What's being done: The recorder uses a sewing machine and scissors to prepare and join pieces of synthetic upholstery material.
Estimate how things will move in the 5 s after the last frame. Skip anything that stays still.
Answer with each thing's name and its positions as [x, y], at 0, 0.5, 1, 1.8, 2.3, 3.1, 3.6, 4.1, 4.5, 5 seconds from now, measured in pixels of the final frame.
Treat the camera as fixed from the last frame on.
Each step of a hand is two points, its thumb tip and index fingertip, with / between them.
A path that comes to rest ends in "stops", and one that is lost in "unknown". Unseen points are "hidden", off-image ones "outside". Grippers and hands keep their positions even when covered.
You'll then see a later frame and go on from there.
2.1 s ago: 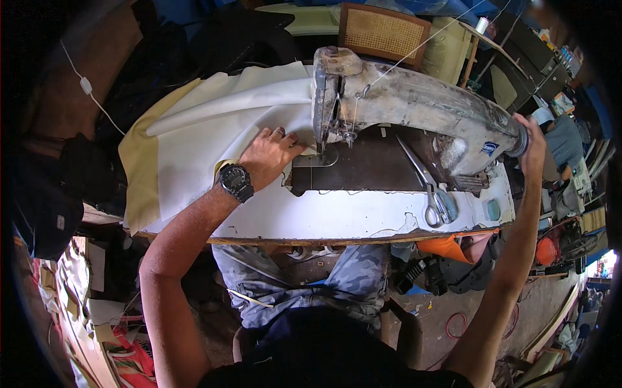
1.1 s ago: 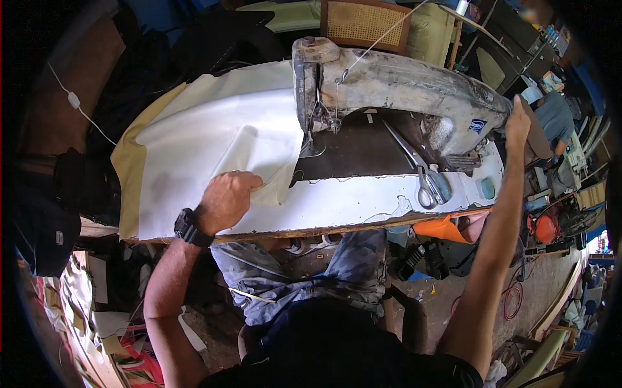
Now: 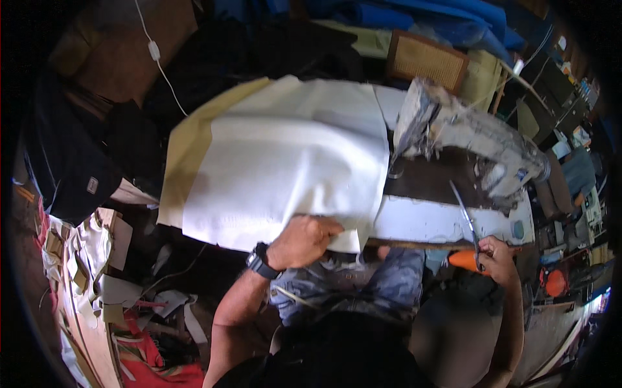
large yellow vinyl cover with white backing: [277, 165] [284, 164] [276, 184] [285, 175] [301, 207] [289, 202] [263, 254] [274, 206] [302, 206] [310, 208]
large metal scissors: [471, 228] [408, 270] [436, 220] [479, 203] stops
left hand: [322, 237]/[337, 231] [317, 230]/[339, 224] [314, 291]/[334, 295] [248, 179]/[244, 169] [228, 173]/[219, 162] [184, 172]/[176, 169] [96, 205]/[88, 208] [271, 61]/[279, 51] [268, 163]/[267, 144] [296, 160]/[301, 146]
right hand: [475, 251]/[477, 246] [429, 303]/[417, 301] [435, 261]/[447, 257] [390, 227]/[396, 195] [405, 285]/[404, 279] [339, 239]/[335, 212] [384, 298]/[386, 293] [338, 298]/[342, 299] [403, 243]/[405, 239] [381, 199]/[387, 179]

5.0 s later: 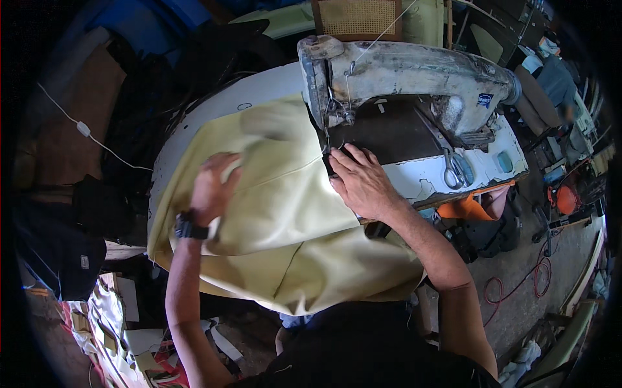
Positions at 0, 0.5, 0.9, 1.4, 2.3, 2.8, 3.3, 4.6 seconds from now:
large yellow vinyl cover with white backing: [277, 209] [273, 219] [250, 233] [235, 234] [298, 164] stops
notched yellow vinyl piece: hidden hidden hidden [102, 365] [109, 348] [81, 358] [84, 369] [191, 321]
left hand: [237, 173]/[238, 158] [313, 165]/[328, 152] [304, 153]/[307, 140] [180, 270]/[170, 261] [113, 379]/[114, 378] unknown
right hand: [332, 182]/[334, 159] [335, 185]/[333, 163] [346, 135]/[348, 125] [329, 194]/[324, 164] [315, 197]/[314, 178] [312, 201]/[312, 181] [311, 202]/[313, 184] [242, 241]/[239, 218]

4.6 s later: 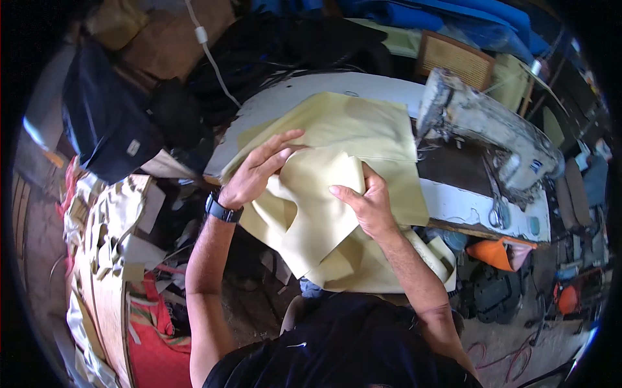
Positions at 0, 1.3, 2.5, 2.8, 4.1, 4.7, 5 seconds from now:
notched yellow vinyl piece: [316, 204] [389, 223] [431, 323] hidden hidden hidden hidden
yellow vinyl piece with white backing: hidden hidden hidden hidden [104, 252] [65, 220] [119, 226]
left hand: [287, 157]/[301, 140] [301, 275]/[304, 268] [352, 294]/[364, 288] [335, 276]/[344, 267] [76, 235]/[71, 236] [31, 205]/[28, 204] [98, 249]/[91, 247]
right hand: [332, 187]/[335, 170] [411, 205]/[412, 198] [441, 330]/[440, 324] [332, 252]/[325, 248] [381, 281]/[377, 279] [394, 290]/[392, 290] [389, 290]/[389, 290]

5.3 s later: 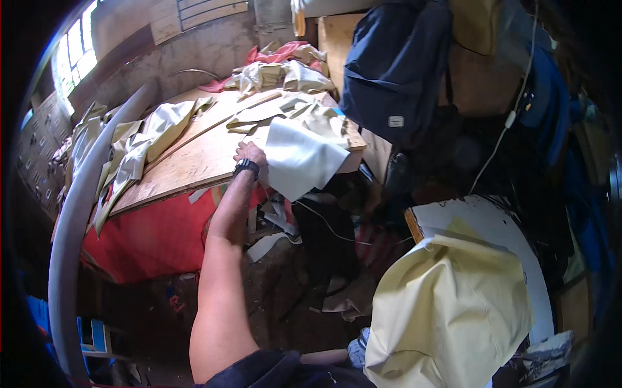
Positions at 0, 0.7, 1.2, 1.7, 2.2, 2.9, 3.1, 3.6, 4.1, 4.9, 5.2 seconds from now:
yellow vinyl piece with white backing: [299, 155] [299, 158] [391, 338] outside hidden hidden hidden hidden hidden hidden hidden
long rounded vinyl strip: hidden hidden hidden hidden [260, 119] [260, 118] [252, 116] [216, 66] [457, 353] outside [549, 348]
left hand: [262, 152]/[249, 147] [283, 120]/[285, 117] [383, 350]/[410, 325] [417, 337]/[432, 331] [318, 152]/[325, 144] [272, 127]/[256, 127] [250, 116]/[237, 114] [203, 61]/[201, 61] [458, 237]/[455, 233] [364, 357]/[374, 349] [472, 181]/[493, 186]
right hand: outside [388, 387]/[389, 385] [381, 356]/[407, 330] outside [381, 355]/[381, 350] [385, 383]/[385, 379] [381, 385]/[382, 382] outside [425, 364]/[434, 351] outside [517, 367]/[527, 356]

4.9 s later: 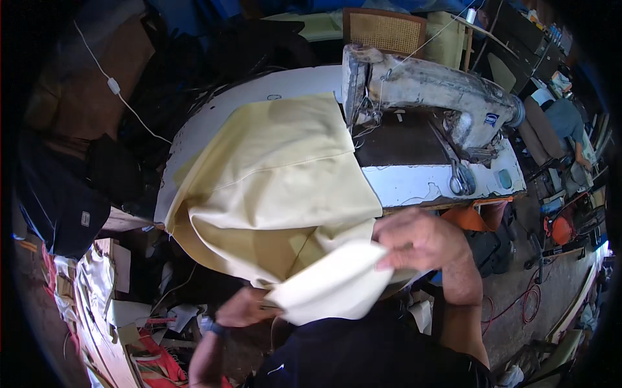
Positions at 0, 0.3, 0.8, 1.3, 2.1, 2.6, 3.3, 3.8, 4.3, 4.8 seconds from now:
large yellow vinyl cover with white backing: [277, 194] [277, 194] [277, 194] [277, 194] [277, 194] [277, 194] [277, 194] [277, 194] [295, 182] [282, 169]
long rounded vinyl strip: [330, 286] [217, 159] [284, 167] [279, 190] [302, 178] [303, 177] [292, 168] [291, 159] [296, 140] [303, 124]
left hand: [277, 311]/[275, 297] [111, 198]/[113, 181] [288, 155]/[290, 136] [301, 169]/[300, 154] [309, 159]/[302, 153] [312, 161]/[303, 154] [270, 161]/[259, 159] [276, 150]/[262, 149] [288, 129]/[277, 127] [322, 111]/[318, 108]
right hand: [372, 266]/[375, 259] [331, 152]/[308, 144] [343, 185]/[335, 171] [328, 222]/[320, 205] [346, 212]/[342, 200] [356, 209]/[349, 196] [340, 203]/[342, 188] [326, 196]/[335, 185] [323, 167]/[335, 165] [315, 181]/[332, 161]

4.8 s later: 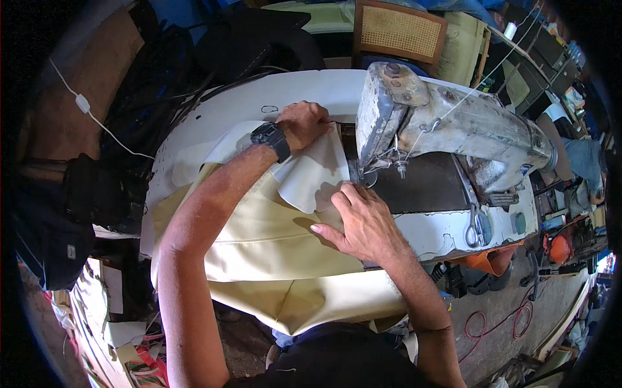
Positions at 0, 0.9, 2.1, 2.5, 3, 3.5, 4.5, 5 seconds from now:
large yellow vinyl cover with white backing: [277, 242] [280, 245] [276, 249] [277, 248] [275, 280] [285, 279] [292, 283] [296, 285]
long rounded vinyl strip: [306, 167] [314, 181] [311, 180] [313, 183] [331, 240] stops
left hand: [329, 127]/[324, 122] [329, 137]/[333, 135] [330, 143]/[332, 132] [328, 144]/[332, 134] [351, 204]/[357, 191] [350, 198]/[356, 185] unknown
right hand: [317, 227]/[338, 200] [334, 236]/[339, 210] [368, 258]/[336, 242] [358, 263]/[338, 236] [359, 325]/[350, 308] [365, 316]/[357, 301] [552, 143]/[552, 138] [542, 190]/[537, 181]

